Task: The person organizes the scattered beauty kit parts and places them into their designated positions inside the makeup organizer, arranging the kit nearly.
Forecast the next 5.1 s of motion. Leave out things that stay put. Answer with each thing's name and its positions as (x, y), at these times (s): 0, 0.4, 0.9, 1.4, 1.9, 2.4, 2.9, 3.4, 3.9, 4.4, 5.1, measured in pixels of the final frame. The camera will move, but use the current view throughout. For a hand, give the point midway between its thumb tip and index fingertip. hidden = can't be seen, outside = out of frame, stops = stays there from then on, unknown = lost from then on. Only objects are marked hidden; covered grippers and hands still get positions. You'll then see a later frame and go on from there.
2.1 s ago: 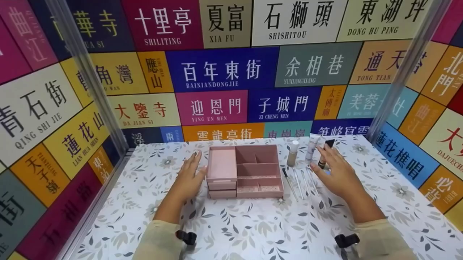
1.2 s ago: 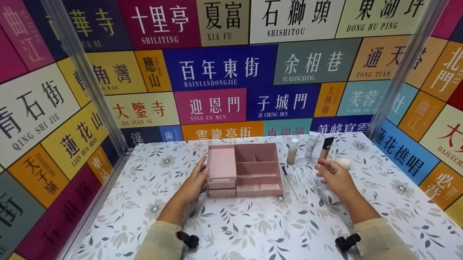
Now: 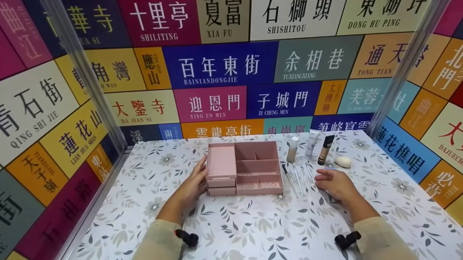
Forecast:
slim white makeup brush: (313, 177) (313, 177) (315, 176) (313, 173) (303, 167) (289, 161) (266, 149) (249, 147) (232, 148) (222, 152) (218, 157)
right hand: (319, 173) (318, 177) (321, 178) (322, 174) (309, 166) (293, 159) (270, 150) (252, 145) (236, 145) (225, 148) (222, 153)

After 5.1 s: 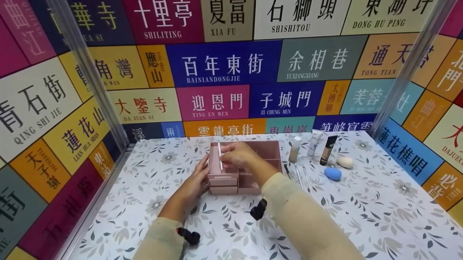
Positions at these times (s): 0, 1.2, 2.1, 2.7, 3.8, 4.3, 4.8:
right hand: (224, 152) (238, 147) (277, 152) (306, 149) (313, 165) (313, 169) (311, 171)

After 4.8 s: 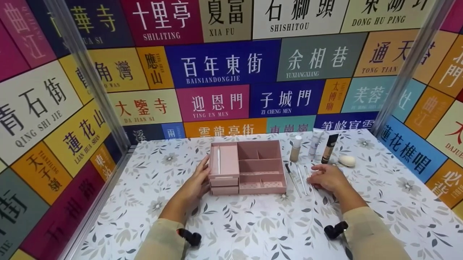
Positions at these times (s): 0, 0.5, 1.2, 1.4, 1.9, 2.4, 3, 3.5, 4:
slim white makeup brush: (310, 181) (310, 181) (312, 181) (314, 181) (312, 176) (303, 172) (288, 173) (270, 162) (249, 156)
right hand: (313, 171) (312, 173) (316, 174) (317, 172) (314, 163) (304, 158) (288, 158) (271, 150) (251, 142)

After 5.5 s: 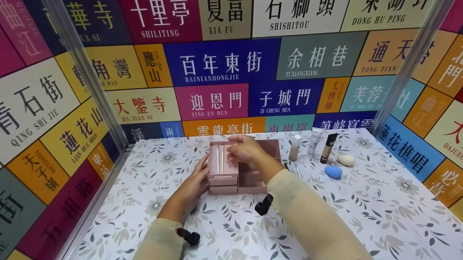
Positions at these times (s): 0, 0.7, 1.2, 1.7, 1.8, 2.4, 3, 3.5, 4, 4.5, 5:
right hand: (231, 142) (243, 143) (260, 150) (276, 153) (280, 153) (303, 157) (307, 163) (307, 168) (304, 174) (304, 175) (308, 171)

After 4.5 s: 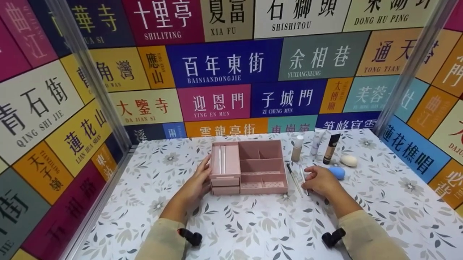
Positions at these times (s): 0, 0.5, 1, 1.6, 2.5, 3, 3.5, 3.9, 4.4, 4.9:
white makeup brush with thicker handle: (304, 180) (306, 177) (306, 173) (302, 167) (267, 160) (248, 154) (236, 151) (235, 151) (231, 159) (231, 160)
right hand: (307, 175) (311, 172) (309, 166) (305, 161) (271, 155) (251, 148) (240, 147) stops

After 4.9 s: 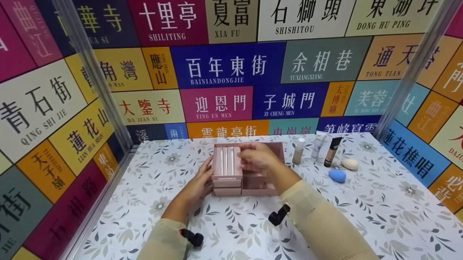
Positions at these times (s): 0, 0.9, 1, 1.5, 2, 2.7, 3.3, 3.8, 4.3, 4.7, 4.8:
thin dark-tipped makeup brush: (296, 179) (296, 179) (296, 179) (296, 179) (296, 179) (296, 179) (296, 179) (295, 179) (296, 178) (295, 171) (294, 170)
right hand: (243, 148) (272, 152) (277, 152) (297, 156) (301, 160) (303, 167) (299, 176) (300, 179) (302, 177) (299, 170) (299, 169)

